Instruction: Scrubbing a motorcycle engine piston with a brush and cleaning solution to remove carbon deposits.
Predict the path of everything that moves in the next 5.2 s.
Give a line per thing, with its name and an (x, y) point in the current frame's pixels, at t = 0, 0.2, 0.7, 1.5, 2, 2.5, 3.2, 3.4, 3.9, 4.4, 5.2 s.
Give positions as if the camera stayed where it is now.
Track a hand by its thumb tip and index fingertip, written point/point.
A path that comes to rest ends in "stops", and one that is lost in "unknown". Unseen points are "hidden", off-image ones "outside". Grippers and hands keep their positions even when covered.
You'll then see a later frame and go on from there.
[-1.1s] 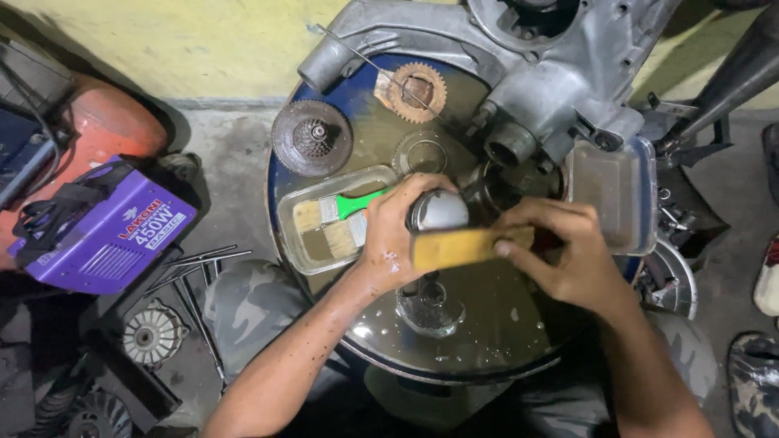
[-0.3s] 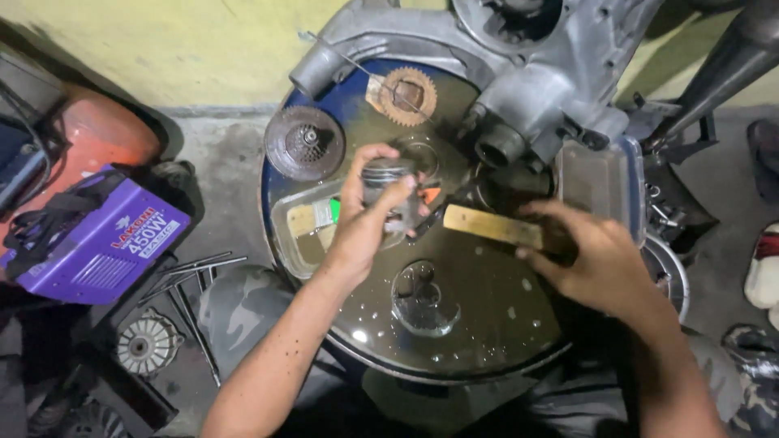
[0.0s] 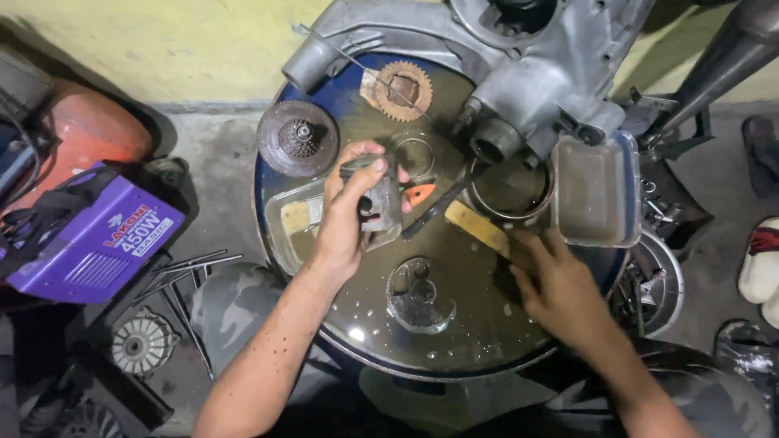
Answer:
metal engine piston: (375, 195) (379, 202) (376, 203) (417, 209) (417, 208) (415, 202) (422, 215) (421, 215) (413, 202) (420, 191) (422, 206)
wire brush with yellow wooden handle: (495, 238) (487, 228) (491, 274) (459, 226) (486, 202) (467, 227) (481, 195) (487, 199) (492, 166) (484, 180) (477, 171)
left hand: (379, 165)/(384, 150) (376, 169)/(390, 157) (367, 170)/(389, 160) (444, 233)/(438, 191) (433, 230)/(430, 181) (438, 230)/(431, 188) (436, 234)/(425, 180) (448, 226)/(430, 184) (447, 206)/(445, 194) (387, 169)/(410, 150) (461, 247)/(434, 160)
right hand: (513, 274)/(510, 239) (505, 255)/(501, 223) (520, 301)/(509, 275) (477, 249)/(478, 212) (502, 225)/(505, 186) (487, 246)/(480, 214) (497, 213)/(496, 188) (500, 218)/(505, 194) (483, 191)/(491, 168) (507, 172)/(499, 199) (488, 128)/(497, 167)

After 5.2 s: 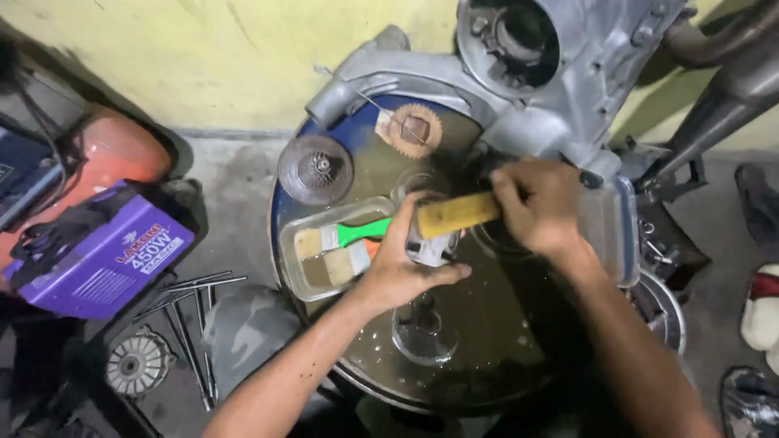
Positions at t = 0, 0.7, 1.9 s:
metal engine piston: (432, 238) (436, 252) (445, 249)
wire brush with yellow wooden handle: (483, 208) (507, 214) (474, 256)
left hand: (468, 279)/(444, 196) (464, 285)/(448, 216) (463, 309)/(457, 227)
right hand: (494, 169)/(502, 205) (524, 180)/(540, 205) (493, 214)/(506, 243)

